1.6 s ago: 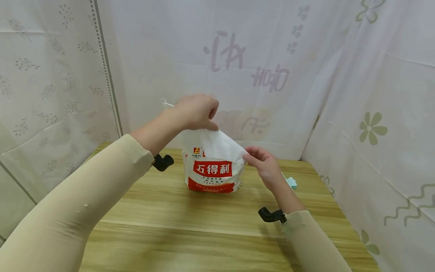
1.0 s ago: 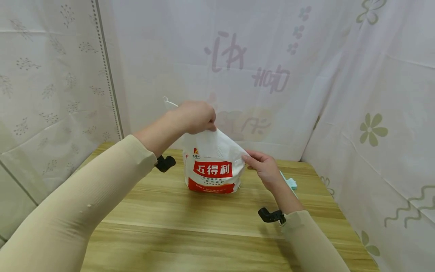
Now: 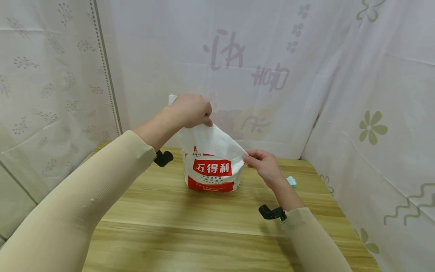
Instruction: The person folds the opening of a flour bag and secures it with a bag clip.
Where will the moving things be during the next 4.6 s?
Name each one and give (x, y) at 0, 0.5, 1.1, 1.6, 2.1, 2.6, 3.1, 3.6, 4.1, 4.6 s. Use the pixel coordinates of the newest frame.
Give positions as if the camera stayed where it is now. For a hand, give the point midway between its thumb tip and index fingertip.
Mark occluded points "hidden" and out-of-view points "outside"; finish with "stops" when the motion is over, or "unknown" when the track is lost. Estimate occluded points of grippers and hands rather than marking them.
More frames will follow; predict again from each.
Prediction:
left hand: (215, 124) (219, 127) (225, 132) (226, 135) (226, 134) (225, 137) (226, 140) (226, 139) (228, 142) (229, 143)

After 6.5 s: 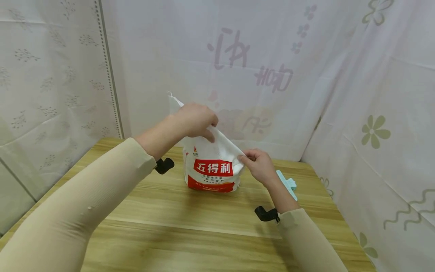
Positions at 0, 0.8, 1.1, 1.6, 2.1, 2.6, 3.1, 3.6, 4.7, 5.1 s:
right hand: (247, 157) (247, 157) (247, 158) (251, 161) (251, 160) (252, 160) (252, 159) (252, 160) (246, 155) (240, 148)

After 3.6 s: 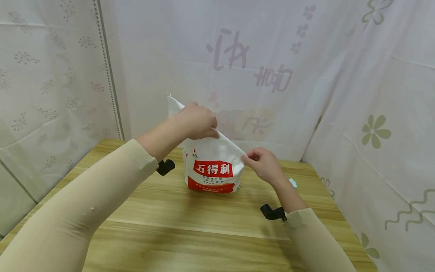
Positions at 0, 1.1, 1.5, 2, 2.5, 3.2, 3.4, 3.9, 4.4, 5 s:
right hand: (252, 160) (246, 156) (240, 149) (233, 147) (235, 148) (236, 147) (236, 147) (238, 152) (240, 154) (246, 158)

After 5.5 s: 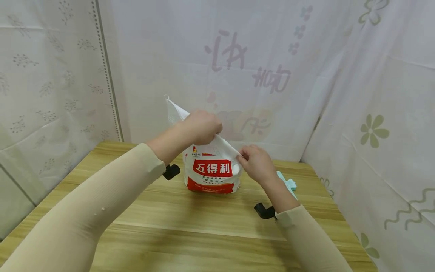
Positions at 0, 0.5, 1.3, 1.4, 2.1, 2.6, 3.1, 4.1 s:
right hand: (247, 160) (251, 161) (252, 162) (252, 162) (250, 162) (252, 162) (252, 162) (288, 164)

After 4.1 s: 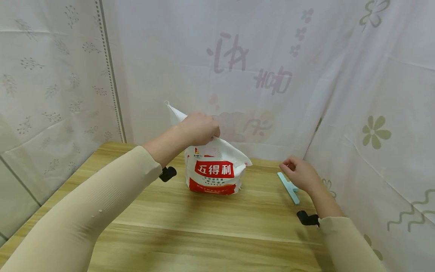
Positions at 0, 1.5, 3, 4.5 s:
light blue bag clip: (289, 187) (289, 187) (290, 184) (294, 163)
right hand: (289, 167) (302, 184) (304, 180) (308, 164)

